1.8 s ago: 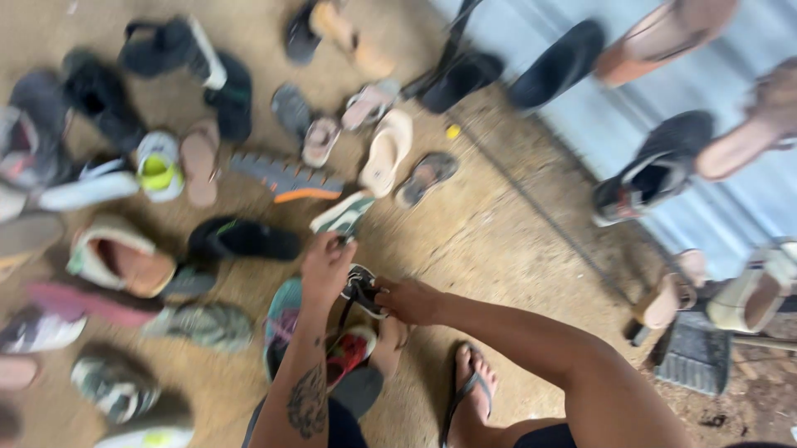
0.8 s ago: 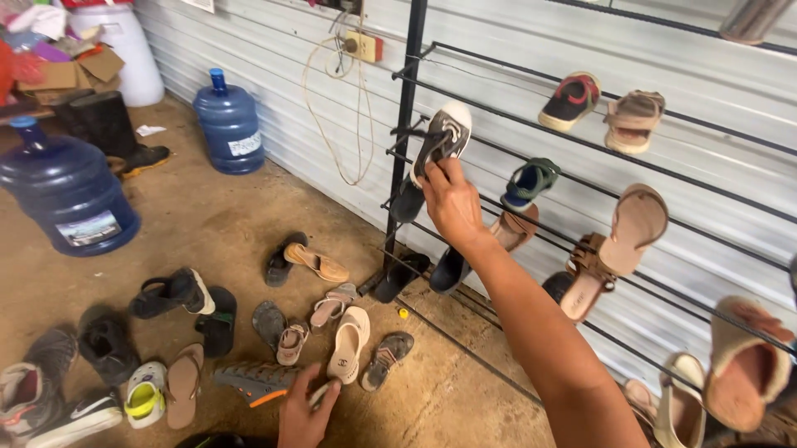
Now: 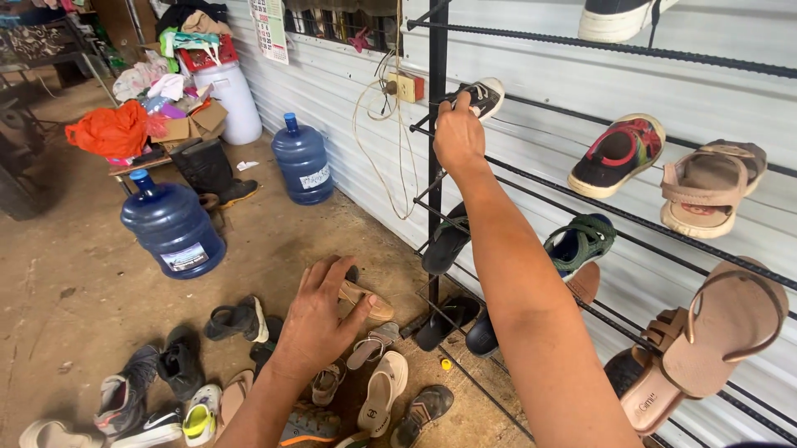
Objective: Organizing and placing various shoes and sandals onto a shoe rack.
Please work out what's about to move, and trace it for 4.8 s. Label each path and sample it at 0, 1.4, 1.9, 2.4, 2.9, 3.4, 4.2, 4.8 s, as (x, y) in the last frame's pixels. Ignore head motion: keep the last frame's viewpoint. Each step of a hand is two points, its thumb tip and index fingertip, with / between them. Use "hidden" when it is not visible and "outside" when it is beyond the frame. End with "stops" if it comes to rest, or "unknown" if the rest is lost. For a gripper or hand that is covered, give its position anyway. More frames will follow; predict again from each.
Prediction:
small dark sneaker with white toe: (474, 100) hidden hidden hidden hidden hidden (513, 68) (513, 68)
left hand: (373, 297)/(350, 257) (302, 436)/(267, 415) outside outside outside outside outside unknown
right hand: (448, 124)/(448, 112) (441, 280)/(450, 259) (339, 420)/(330, 385) outside outside outside unknown

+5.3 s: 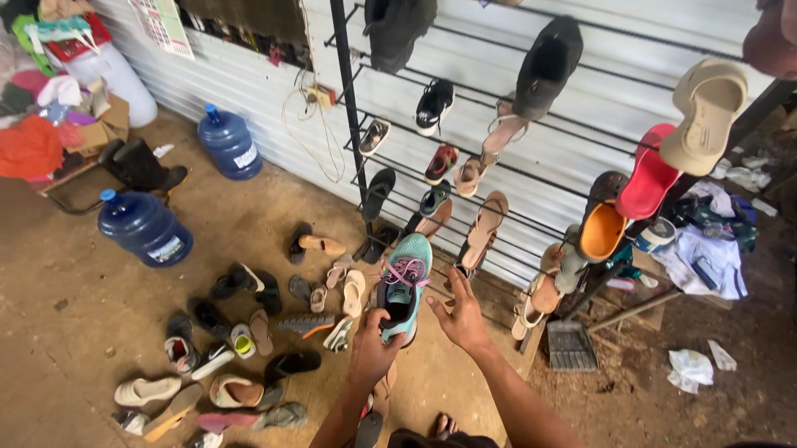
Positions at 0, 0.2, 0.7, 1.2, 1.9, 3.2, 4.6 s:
teal sneaker with pink laces: (403, 286) (406, 251) (376, 78) outside outside outside outside
left hand: (403, 333)/(387, 313) (413, 297)/(396, 280) (389, 134)/(366, 114) (370, 10)/outside outside outside outside
right hand: (430, 297)/(452, 266) (456, 266)/(472, 233) (524, 142)/(534, 108) (490, 67)/(501, 20) outside outside outside

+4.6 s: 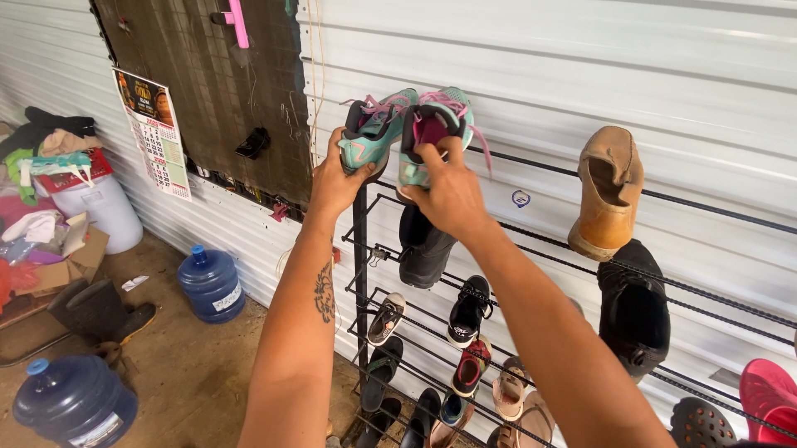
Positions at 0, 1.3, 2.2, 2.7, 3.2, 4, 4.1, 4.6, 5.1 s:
left hand: (375, 166)/(344, 125) (373, 167)/(342, 137) outside outside outside outside outside outside outside
right hand: (404, 189)/(418, 150) (410, 202)/(417, 140) outside outside outside outside outside outside outside

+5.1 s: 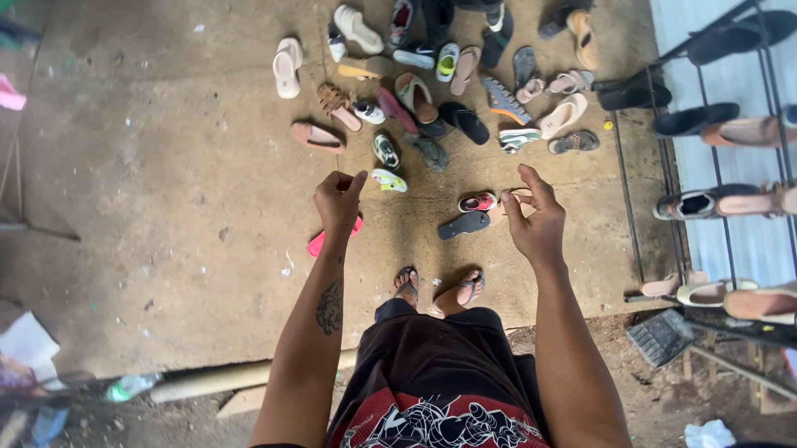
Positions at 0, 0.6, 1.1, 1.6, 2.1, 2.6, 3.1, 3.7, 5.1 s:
bright pink slide sandal: (326, 238) (326, 238) (326, 238) (354, 231) (380, 200) (426, 185) (540, 191) (755, 210) outside
left hand: (361, 174)/(356, 184) (350, 208)/(346, 211) (357, 237)/(347, 236) (353, 231)/(349, 231) (373, 203)/(372, 202) (419, 191)/(418, 185) (497, 206)/(495, 196) (593, 227)/(587, 228) outside
right hand: (504, 194)/(521, 165) (449, 177)/(474, 146) (424, 199)/(442, 174) (420, 207)/(424, 187) (421, 203)/(426, 187) (430, 210)/(444, 185) (495, 235)/(510, 230) (618, 241)/(628, 239) outside

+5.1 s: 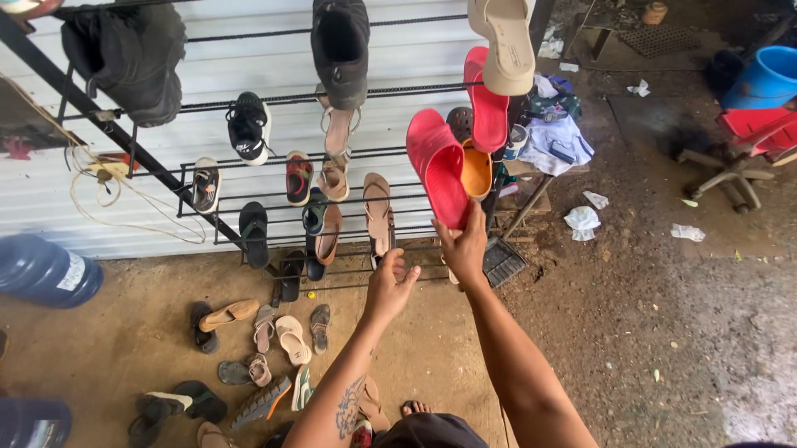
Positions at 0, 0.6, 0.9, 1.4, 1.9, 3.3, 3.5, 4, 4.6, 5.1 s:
bright pink slide sandal: (438, 167) (444, 108) (440, 101) (437, 96) (432, 92) (390, 154) stops
left hand: (418, 267)/(400, 252) (391, 209)/(368, 173) (387, 202)/(370, 160) (384, 208)/(369, 165) (386, 209)/(366, 165) (296, 371)/(273, 355) outside/(248, 445) outside outside outside
right hand: (435, 219)/(472, 197) (428, 164)/(470, 149) (430, 166)/(469, 144) (430, 163)/(465, 141) (430, 160)/(465, 140) (352, 300)/(365, 264) (334, 358)/(339, 324) outside outside outside

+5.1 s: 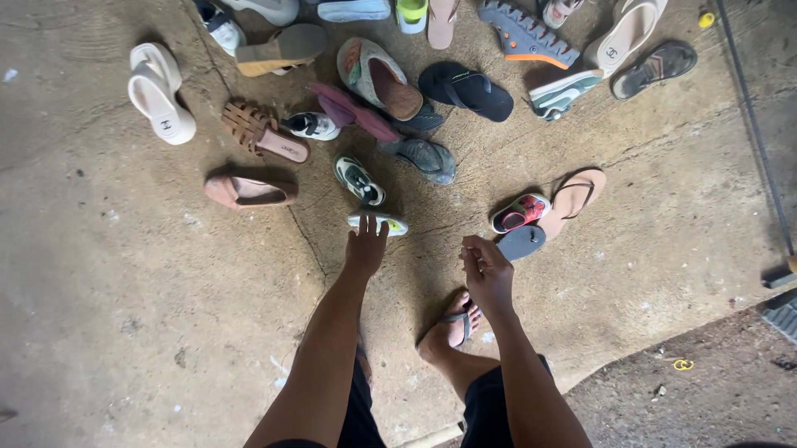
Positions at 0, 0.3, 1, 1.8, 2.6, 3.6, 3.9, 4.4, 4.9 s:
small white clog with lime strap: (379, 224) (374, 235) (416, 240) hidden hidden hidden hidden hidden hidden
left hand: (379, 243)/(381, 223) (377, 246)/(378, 224) (401, 259)/(408, 219) unknown
right hand: (464, 252)/(463, 243) (460, 264)/(465, 245) (451, 276)/(473, 232) outside unknown

